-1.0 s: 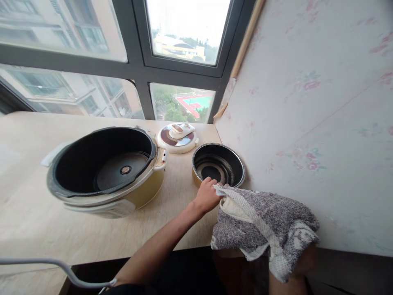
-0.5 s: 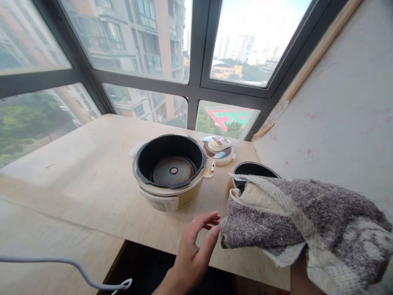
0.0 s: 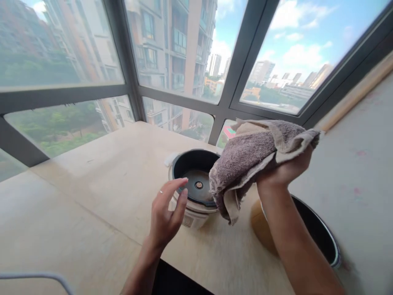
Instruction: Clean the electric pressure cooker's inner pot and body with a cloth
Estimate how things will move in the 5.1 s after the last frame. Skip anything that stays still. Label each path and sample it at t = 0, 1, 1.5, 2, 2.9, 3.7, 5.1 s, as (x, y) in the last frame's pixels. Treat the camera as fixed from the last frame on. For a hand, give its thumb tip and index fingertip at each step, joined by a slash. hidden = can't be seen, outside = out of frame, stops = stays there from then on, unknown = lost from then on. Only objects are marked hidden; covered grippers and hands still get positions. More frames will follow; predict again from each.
gray-purple cloth: (255, 157) (207, 178) (202, 185) (214, 192) (196, 184) (201, 189) (207, 190)
left hand: (184, 191)/(187, 182) (204, 186)/(205, 150) (208, 160)/(201, 154) (226, 184)/(225, 184) (188, 174)/(192, 178) (220, 193)/(221, 194) (225, 180)/(218, 183)
right hand: (293, 135)/(268, 124) (202, 166)/(199, 155) (222, 170)/(223, 157) (227, 171)/(221, 157) stops

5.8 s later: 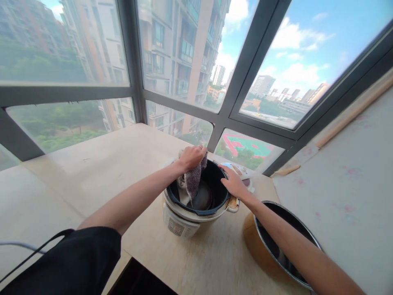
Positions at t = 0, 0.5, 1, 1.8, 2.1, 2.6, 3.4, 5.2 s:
gray-purple cloth: (192, 176) (209, 188) (214, 201) (186, 172) (189, 149) (192, 157) outside outside
left hand: (201, 152)/(202, 152) (229, 159)/(226, 163) (230, 187)/(222, 192) (188, 144)/(183, 149) (196, 113)/(191, 123) (239, 81)/(218, 95) outside (270, 241)/(267, 228)
right hand: (223, 180)/(216, 167) (225, 175)/(228, 166) (230, 173)/(229, 168) (226, 175)/(225, 170) (226, 175)/(223, 170) (229, 175)/(226, 170) (268, 256)/(259, 239) outside/(287, 288)

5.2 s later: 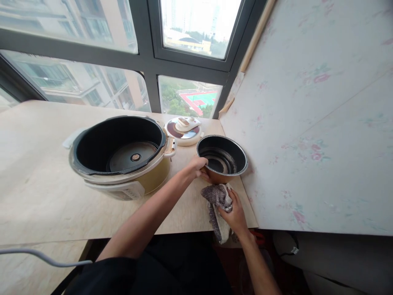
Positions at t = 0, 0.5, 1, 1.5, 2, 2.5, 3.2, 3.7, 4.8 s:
gray-purple cloth: (218, 206) (206, 186) (205, 179) stops
black and copper inner pot: (222, 159) (239, 137) (181, 76) (82, 93) (98, 116) (114, 132) (124, 143) (125, 148) (125, 148)
pressure cooker body: (122, 158) (122, 158) (122, 158) (122, 158) (122, 158) (122, 158) (122, 158) (122, 158) (133, 164)
left hand: (210, 166)/(209, 158) (208, 148)/(207, 139) (108, 107)/(132, 94) (8, 126)/(30, 112) (39, 135)/(55, 137) (53, 132)/(63, 116) (79, 150)/(69, 139) (83, 147)/(66, 136) (78, 131)/(81, 128)
right hand: (220, 205)/(226, 188) (206, 176)/(210, 165) (204, 171)/(214, 152) (154, 116)/(154, 89) (139, 120)/(143, 95) (148, 132)/(150, 116) (147, 145)/(153, 130) (154, 149)/(167, 127) (168, 139)/(170, 136)

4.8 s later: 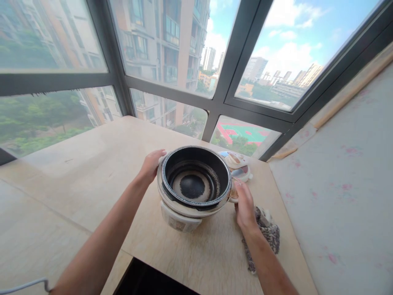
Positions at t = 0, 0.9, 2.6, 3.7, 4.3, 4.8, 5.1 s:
black and copper inner pot: (196, 177) (206, 189) (207, 197) stops
pressure cooker body: (194, 193) (203, 204) (202, 216) stops
white and maroon cooker lid: (236, 166) (236, 166) (228, 165) (259, 157) (266, 170) (235, 173) (225, 176)
left hand: (166, 153)/(166, 149) (168, 170)/(164, 160) (196, 165)/(195, 160) (195, 164)/(194, 161) (187, 155)/(192, 157) (168, 150)/(180, 146) (168, 149)/(181, 147)
right hand: (235, 181)/(232, 175) (247, 193)/(247, 188) (230, 159)/(233, 155) (265, 148)/(264, 143) (274, 150)/(267, 145) (239, 149)/(250, 155) (229, 157)/(241, 163)

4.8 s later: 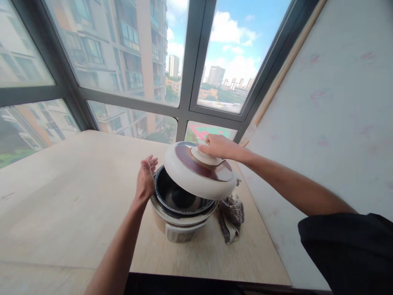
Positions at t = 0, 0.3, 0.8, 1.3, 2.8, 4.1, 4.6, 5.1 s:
white and maroon cooker lid: (200, 168) (193, 172) (188, 178) (187, 181) (187, 186) stops
left hand: (141, 160)/(153, 155) (140, 159)/(154, 155) (139, 159)/(155, 155) (149, 158)/(160, 159) (151, 159)/(161, 160) (160, 160)/(163, 162) (153, 170)/(155, 175) (155, 168)/(156, 176)
right hand: (200, 149)/(208, 152) (194, 156)/(204, 159) (183, 164)/(191, 165) (176, 163)/(186, 164) (185, 173)/(180, 164) (177, 167)/(179, 161) (177, 171)/(177, 162) (179, 175)/(176, 168)

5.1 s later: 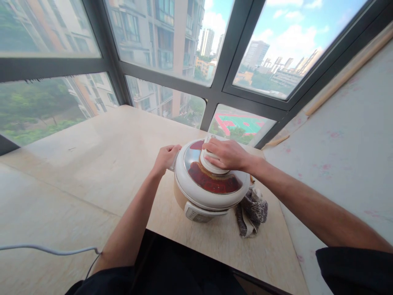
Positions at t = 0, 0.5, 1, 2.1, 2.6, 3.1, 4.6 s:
gray-purple cloth: (251, 211) (251, 211) (251, 211) (253, 207) (259, 204) (256, 206) (319, 232)
pressure cooker body: (204, 203) (204, 203) (204, 203) (204, 203) (207, 205) (209, 206) (265, 222)
white and maroon cooker lid: (212, 172) (213, 173) (211, 171) (206, 168) (210, 169) (211, 168) (269, 190)
left hand: (182, 146)/(181, 155) (182, 147)/(182, 154) (182, 148)/(182, 152) (168, 162)/(169, 167) (181, 157)/(181, 161) (174, 155)/(182, 157) (219, 163)/(225, 160)
right hand: (206, 157)/(202, 149) (207, 157)/(201, 151) (211, 162)/(202, 147) (253, 201)/(255, 191) (258, 193)/(255, 191) (259, 181)/(248, 181) (316, 207)/(294, 199)

